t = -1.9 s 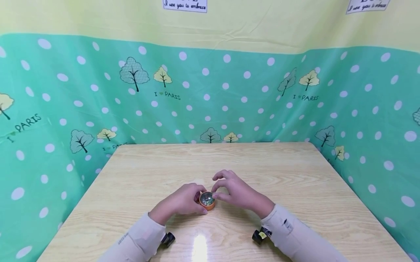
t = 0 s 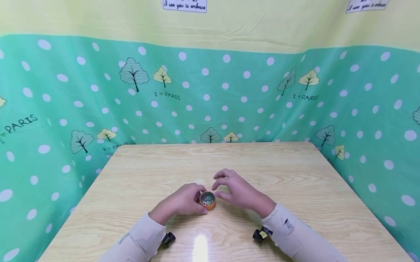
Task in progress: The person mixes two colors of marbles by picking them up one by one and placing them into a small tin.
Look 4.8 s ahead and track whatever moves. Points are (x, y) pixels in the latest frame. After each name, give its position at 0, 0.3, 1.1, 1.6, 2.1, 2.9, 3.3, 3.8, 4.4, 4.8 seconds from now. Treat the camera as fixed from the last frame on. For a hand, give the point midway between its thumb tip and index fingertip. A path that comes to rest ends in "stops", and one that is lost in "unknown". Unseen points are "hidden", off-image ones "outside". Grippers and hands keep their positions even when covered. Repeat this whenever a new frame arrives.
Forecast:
right hand: (212, 195) (215, 195) (233, 194) (245, 191) (255, 189) (257, 202) stops

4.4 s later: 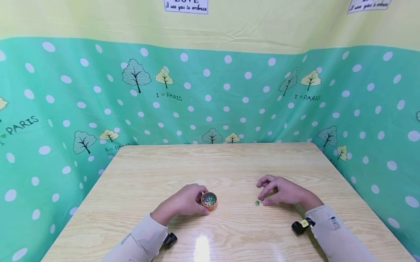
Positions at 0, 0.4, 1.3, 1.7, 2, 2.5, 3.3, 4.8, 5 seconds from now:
small dark glass marble: (262, 200) (261, 199) (259, 194) (257, 188) (254, 185) (248, 182) (239, 179) (219, 183) (216, 187)
right hand: (260, 202) (259, 201) (258, 195) (255, 189) (252, 185) (247, 183) (237, 181) (216, 186) (214, 190)

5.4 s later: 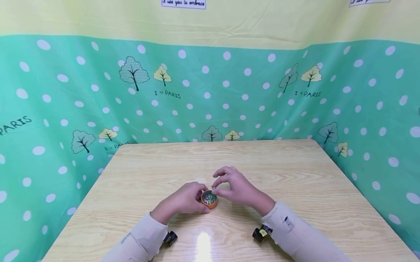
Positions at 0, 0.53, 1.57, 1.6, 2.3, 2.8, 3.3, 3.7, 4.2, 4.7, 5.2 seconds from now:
right hand: (211, 193) (209, 196) (214, 193) (215, 192) (232, 188) (241, 192) (253, 197) (255, 202) stops

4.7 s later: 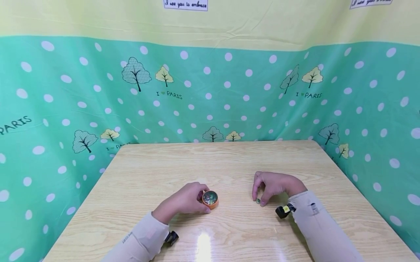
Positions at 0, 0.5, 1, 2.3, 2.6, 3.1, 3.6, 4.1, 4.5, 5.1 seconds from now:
small green glass marble: (259, 201) (256, 200) (251, 196) (238, 182) (234, 180) (228, 180) (221, 184) (217, 186) (214, 190) (213, 191)
right hand: (256, 204) (255, 202) (251, 198) (236, 185) (232, 183) (226, 183) (218, 187) (213, 188) (211, 192) (210, 194)

